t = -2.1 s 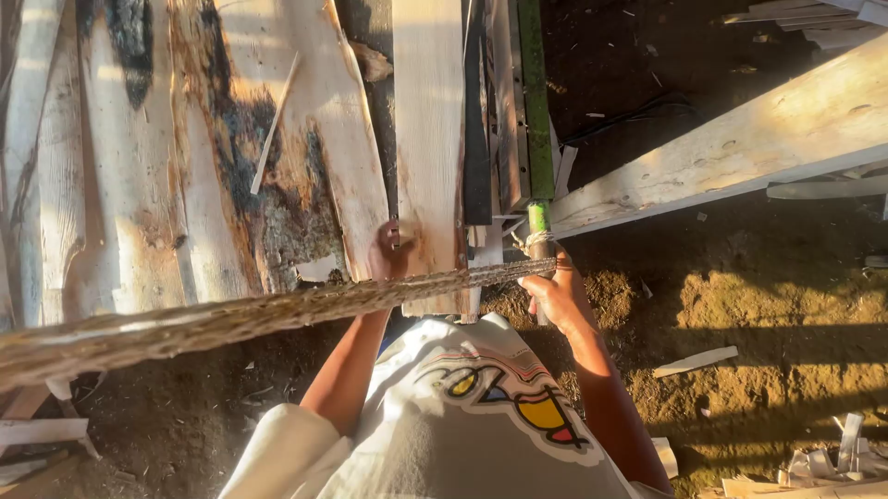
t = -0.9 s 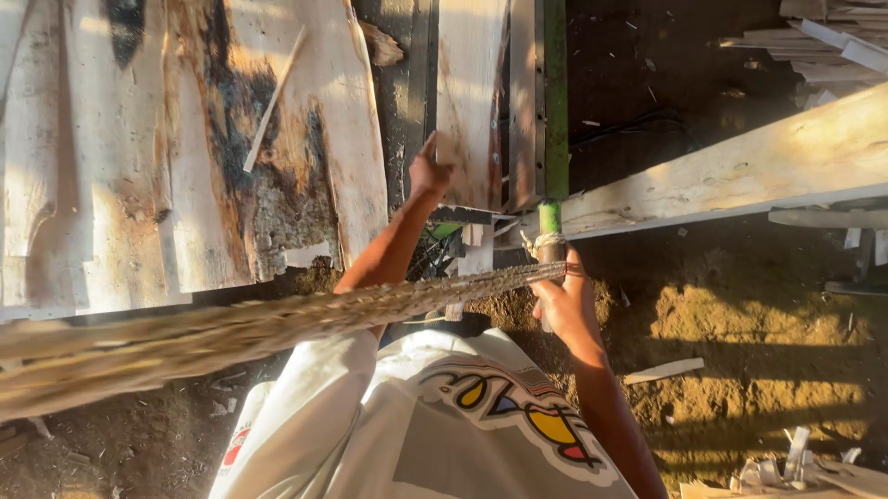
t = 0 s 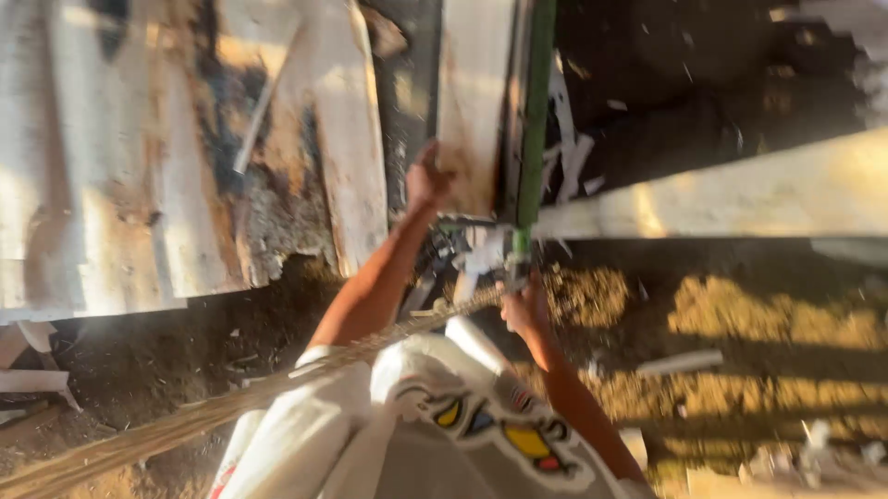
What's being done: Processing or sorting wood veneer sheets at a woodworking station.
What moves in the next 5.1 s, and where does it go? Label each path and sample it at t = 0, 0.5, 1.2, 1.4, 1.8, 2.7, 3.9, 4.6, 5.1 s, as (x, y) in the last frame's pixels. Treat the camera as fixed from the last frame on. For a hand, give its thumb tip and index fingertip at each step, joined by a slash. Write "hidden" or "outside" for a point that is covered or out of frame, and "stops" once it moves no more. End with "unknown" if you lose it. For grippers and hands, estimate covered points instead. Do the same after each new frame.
long narrow veneer strip: (472, 100) (430, 144) (429, 115) (373, 95) (364, 130) (124, 350) outside outside hidden
green cutter blade lever: (531, 132) (556, 155) (552, 110) stops
left hand: (459, 173)/(436, 138) (402, 254)/(403, 239) (406, 248)/(408, 241) (371, 226)/(373, 216) (346, 270)/(340, 242) (135, 434)/(126, 424) (158, 394)/(166, 385) (260, 326)/(260, 310) (356, 313)/(359, 302)
right hand: (499, 281)/(512, 264) (527, 288)/(528, 274) (464, 298)/(464, 294) (442, 321)/(445, 318) (382, 333)/(386, 313) (338, 343)/(331, 330) (288, 403)/(290, 389) (403, 388)/(405, 383) (467, 345)/(474, 348)

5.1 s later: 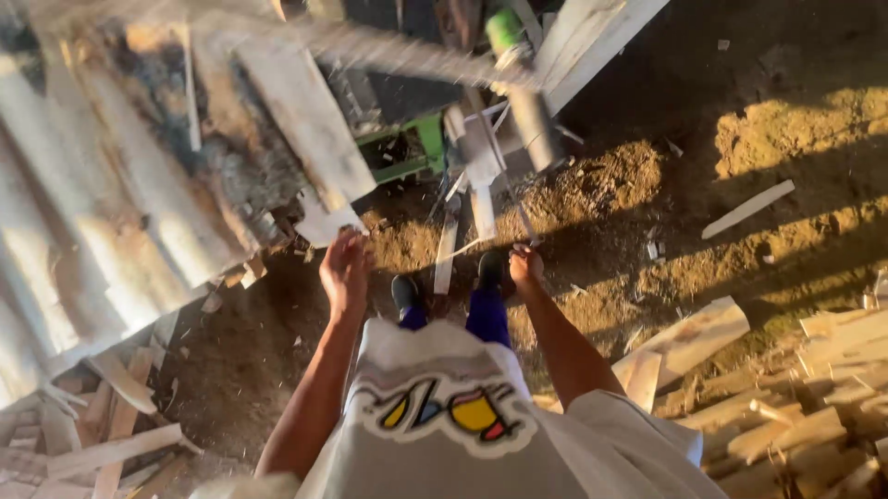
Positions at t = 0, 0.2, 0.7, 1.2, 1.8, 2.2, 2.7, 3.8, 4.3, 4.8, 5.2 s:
green cutter blade lever: (505, 35) (505, 35) (505, 35) (505, 35) (505, 35) (505, 35) (505, 35) outside outside outside outside
short pale veneer piece: hidden hidden (467, 118) outside outside outside outside outside outside (351, 64) (347, 46)
left hand: (357, 242)/(357, 234) (382, 265)/(382, 256) (412, 286)/(411, 284) (411, 266)/(406, 263) (350, 100)/(343, 81) outside outside (403, 7)/outside (385, 10)/outside (297, 57)/(320, 39) (290, 26)/(294, 28)
right hand: (498, 257)/(505, 256) (531, 207)/(532, 203) (484, 162)/(492, 159) (508, 89)/(514, 86) outside outside (542, 69)/(533, 41) (517, 110)/(524, 41) (505, 140)/(512, 137) (533, 146)/(532, 106) (527, 129)/(542, 76)

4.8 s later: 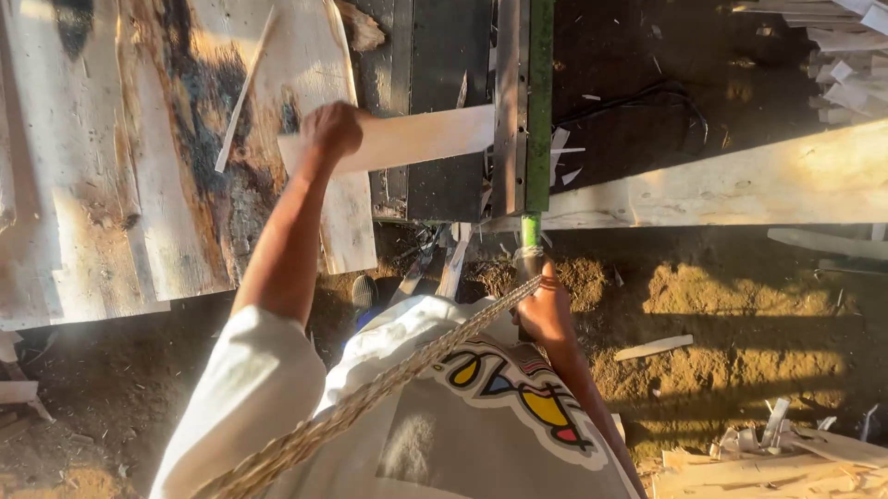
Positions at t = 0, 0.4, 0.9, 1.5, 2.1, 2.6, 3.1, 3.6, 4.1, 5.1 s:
green cutter blade lever: (533, 125) (539, 123) (512, 124) (524, 119) (526, 118) (531, 119) (538, 116) (538, 116) (538, 116) (559, 104)
short pale veneer piece: (391, 140) (391, 114) (385, 123) (336, 65) (379, 102) (385, 112) (384, 176) (343, 186) (294, 217) (402, 83)
left hand: (347, 123)/(374, 115) (349, 85)/(352, 86) (347, 102)/(359, 98) (382, 125)/(369, 111) (403, 125)/(400, 127) (416, 134)/(411, 134) (397, 207)/(394, 200) (313, 181)/(315, 171) (235, 195)/(248, 185) (365, 80)/(359, 78)
right hand: (523, 294)/(533, 259) (526, 291)/(553, 254) (492, 277)/(506, 260) (513, 288)/(519, 259) (511, 286)/(516, 260) (507, 286)/(522, 262) (501, 258)/(490, 248) (438, 269)/(436, 253) (394, 279)/(396, 265) (543, 304)/(554, 273)

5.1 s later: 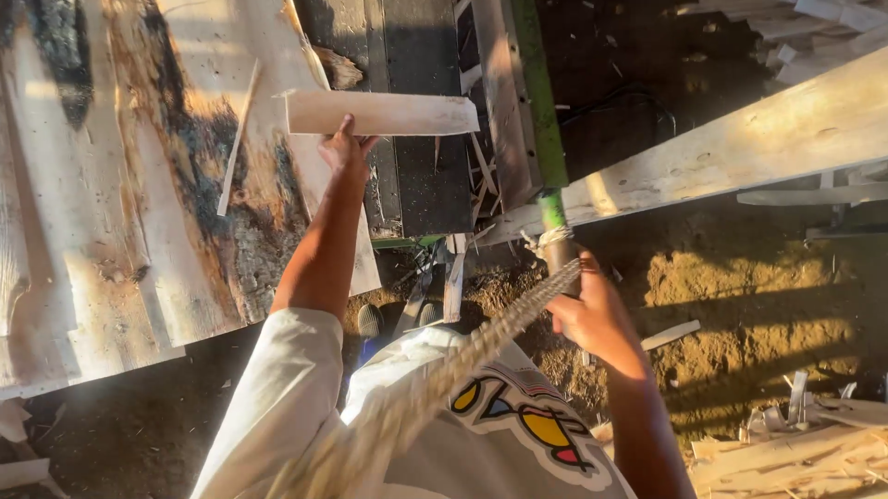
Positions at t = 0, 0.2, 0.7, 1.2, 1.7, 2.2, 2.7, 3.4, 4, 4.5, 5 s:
green cutter blade lever: (530, 111) (522, 122) (497, 119) (454, 86) stops
short pale veneer piece: (383, 114) (385, 109) (329, 107) (389, 259) outside hidden hidden hidden hidden hidden hidden
wide bark-stained veneer sheet: (250, 159) (250, 159) (250, 159) (250, 159) (250, 159) (250, 159) (250, 159) (250, 159) (250, 159) (170, 123) (179, 111)
left hand: (348, 116)/(343, 115) (349, 115)/(346, 117) (291, 113)/(285, 110) (344, 247)/(344, 238) outside (94, 384)/(121, 374) (175, 342)/(207, 339) (164, 352)/(197, 351) (160, 353)/(196, 350) (160, 360)/(200, 359) (252, 271)/(308, 276)
right hand: (545, 294)/(551, 264) (528, 302)/(535, 286) (499, 290)/(505, 270) (478, 278)/(477, 263) (77, 340)/(77, 339) (182, 335)/(189, 297) (272, 326)/(266, 283) (269, 306)/(242, 268) (228, 326)/(188, 296) (165, 305)/(143, 289) (138, 395)/(142, 382)

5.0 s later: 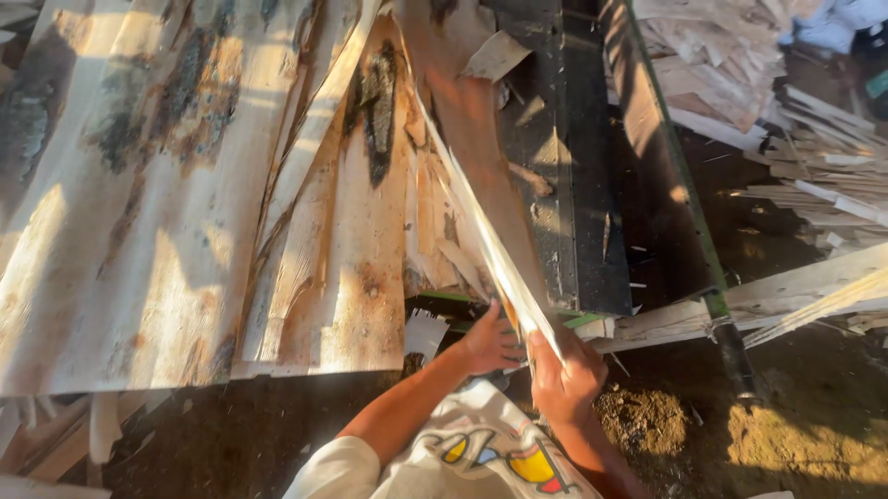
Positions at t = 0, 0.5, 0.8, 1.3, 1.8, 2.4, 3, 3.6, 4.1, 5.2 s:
green cutter blade lever: (673, 173) (673, 173) (673, 173) (673, 173) (673, 173) (673, 173) (673, 173) (673, 173) (673, 173) (747, 224)
wide bark-stained veneer sheet: (475, 187) (601, 249) (606, 205) (510, 208) (503, 207) (488, 218) (512, 237) (518, 261) (539, 262) (554, 250)
left hand: (497, 303)/(522, 319) (532, 282)/(547, 292) (508, 234)/(508, 232) (446, 313)/(448, 298) (454, 304)/(452, 296) (435, 308)/(430, 301) (484, 332)/(480, 322) (482, 335)/(478, 326) (531, 331)/(524, 312) (518, 312)/(511, 296)
right hand: (541, 334)/(543, 326) (701, 409)/(716, 394) (717, 386)/(683, 410) (563, 365)/(559, 360) (562, 381)/(572, 380) (545, 363)/(568, 355) (582, 375)/(596, 372) (604, 398)/(602, 388) (613, 406)/(609, 403) (712, 369)/(715, 352)

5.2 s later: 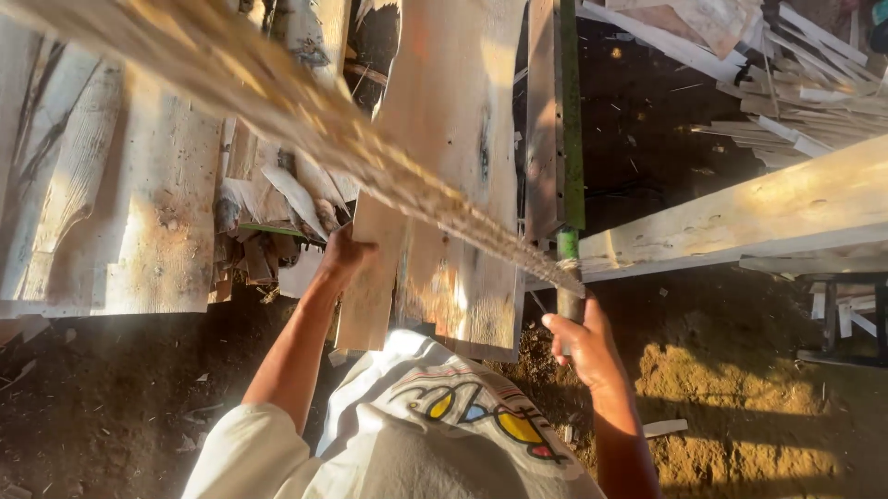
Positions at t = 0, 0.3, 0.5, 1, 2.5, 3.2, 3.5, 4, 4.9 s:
green cutter blade lever: (562, 139) (542, 131) (568, 131) (553, 147) (569, 125) stops
wide bark-stained veneer sheet: (447, 173) (446, 163) (449, 162) (446, 147) (436, 153) (421, 128) (422, 122) (422, 136) (448, 140)
left hand: (377, 245)/(374, 225) (384, 242)/(385, 228) (392, 211)/(390, 193) (366, 193)/(387, 163) (490, 218)/(457, 186) (440, 194)/(449, 164) (456, 195)/(455, 172) (375, 218)/(365, 206) (430, 265)/(436, 256)
right hand: (547, 317)/(562, 298) (524, 320)/(537, 309) (553, 313)/(571, 291) (534, 314)/(554, 295) (457, 305)/(468, 303) (421, 310)/(436, 267) (430, 306)/(445, 255) (443, 285)/(458, 261) (442, 227)/(460, 234)

